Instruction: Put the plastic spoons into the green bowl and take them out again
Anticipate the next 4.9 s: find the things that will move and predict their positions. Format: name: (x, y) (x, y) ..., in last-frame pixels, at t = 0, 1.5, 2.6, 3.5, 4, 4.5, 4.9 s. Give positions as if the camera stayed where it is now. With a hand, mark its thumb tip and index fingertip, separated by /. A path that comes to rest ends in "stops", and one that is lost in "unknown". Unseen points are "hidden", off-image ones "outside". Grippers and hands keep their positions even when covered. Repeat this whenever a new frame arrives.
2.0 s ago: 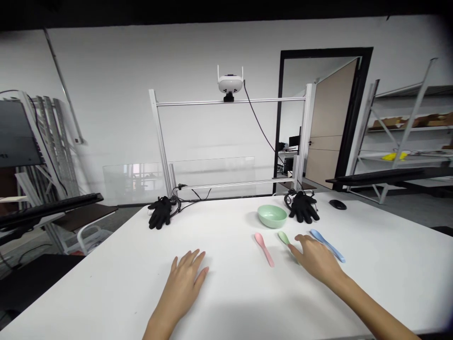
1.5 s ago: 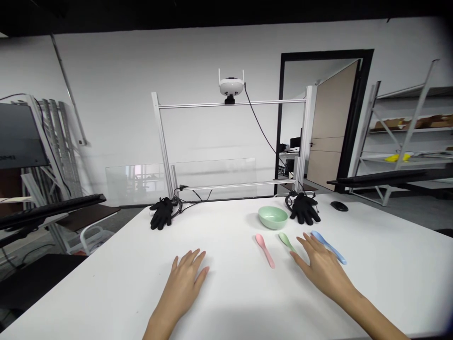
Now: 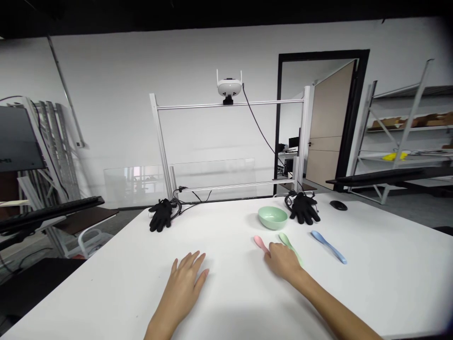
pink plastic spoon: (262, 246) (275, 222) (276, 222) (276, 222) (271, 219) (268, 222) (264, 241)
right hand: (272, 252)/(272, 257) (275, 218)/(283, 217) (292, 258)/(293, 249) (276, 218)/(282, 219) (274, 217)/(281, 218) (276, 233)/(280, 240) (274, 251)/(275, 258)

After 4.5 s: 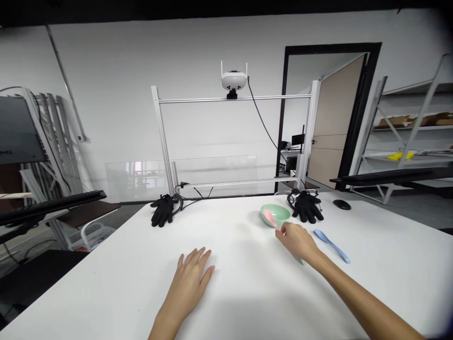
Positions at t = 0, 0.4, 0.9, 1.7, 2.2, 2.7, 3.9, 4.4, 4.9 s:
pink plastic spoon: (272, 220) (267, 238) (266, 242) (268, 244) (268, 244) (268, 244) (266, 239) (276, 237) (277, 240)
right hand: (279, 231)/(283, 238) (276, 249)/(277, 255) (275, 252)/(276, 259) (276, 247)/(281, 253) (295, 252)/(300, 238) (295, 255)/(299, 242) (273, 245)/(273, 251) (284, 244)/(283, 249) (285, 245)/(283, 250)

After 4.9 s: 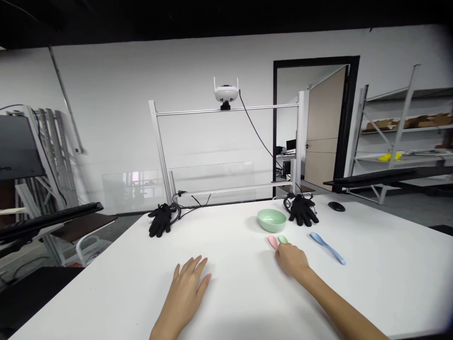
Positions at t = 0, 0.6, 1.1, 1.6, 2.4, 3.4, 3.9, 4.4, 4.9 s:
green plastic spoon: (284, 240) (284, 240) (286, 245) (260, 240) (253, 249) (256, 255) stops
right hand: (283, 250)/(281, 255) (282, 244)/(287, 256) (295, 254)/(295, 255) (270, 248)/(271, 249) (259, 257)/(261, 258) (281, 253)/(283, 240) (288, 257)/(291, 245) (289, 256)/(291, 245) (279, 249)/(286, 253)

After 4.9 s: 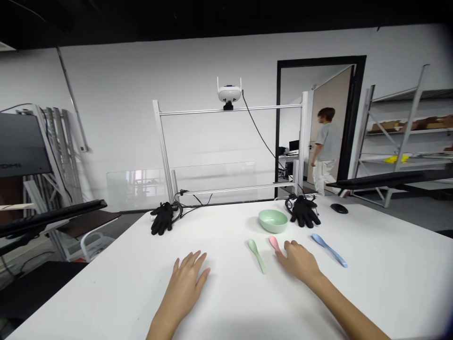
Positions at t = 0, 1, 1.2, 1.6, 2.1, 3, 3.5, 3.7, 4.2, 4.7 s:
pink plastic spoon: (275, 246) (277, 212) (277, 214) (275, 222) stops
right hand: (280, 250)/(286, 254) (283, 216)/(287, 220) (282, 216)/(286, 219) (277, 221)/(285, 222) (280, 220)/(285, 223) (289, 250)/(291, 241) (287, 251)/(289, 241) (287, 248)/(289, 240) (281, 218)/(285, 218) (276, 223)/(283, 219)

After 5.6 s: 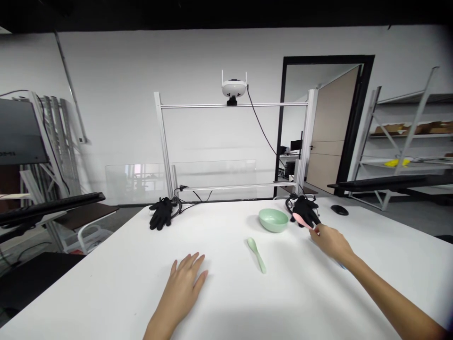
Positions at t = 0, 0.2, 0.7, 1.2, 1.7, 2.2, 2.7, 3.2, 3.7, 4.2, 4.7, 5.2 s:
pink plastic spoon: (303, 222) (309, 234) (314, 243) (315, 244) (326, 253) stops
blue plastic spoon: (343, 265) (343, 265) (343, 265) (343, 265) (343, 265) (329, 245) (301, 242) (291, 246) (290, 247) (291, 250) stops
right hand: (311, 231)/(315, 238) (318, 242)/(322, 250) (323, 251)/(326, 257) (323, 254)/(327, 260) (330, 250)/(337, 259) (334, 252)/(336, 258) (305, 250)/(305, 252) (296, 254)/(299, 259) (292, 252)/(298, 259) (287, 239)/(289, 237) (283, 249)/(284, 237) (283, 251)/(284, 239)

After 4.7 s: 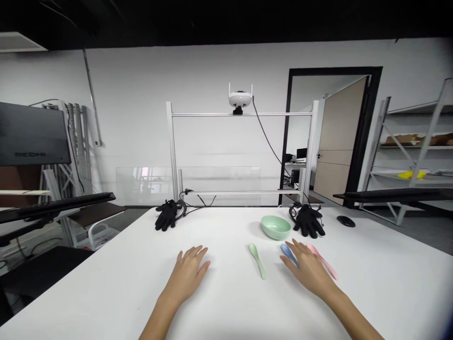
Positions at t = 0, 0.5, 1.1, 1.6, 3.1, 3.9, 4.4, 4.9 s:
pink plastic spoon: (322, 260) (322, 260) (322, 260) (322, 260) (315, 251) (287, 221) (274, 225) (276, 227)
right hand: (285, 256)/(286, 245) (285, 259)/(286, 247) (285, 259)/(285, 247) (284, 260)/(286, 247) (317, 251)/(326, 264) (295, 230)/(297, 235) (274, 226)/(285, 226) (280, 228)/(286, 227)

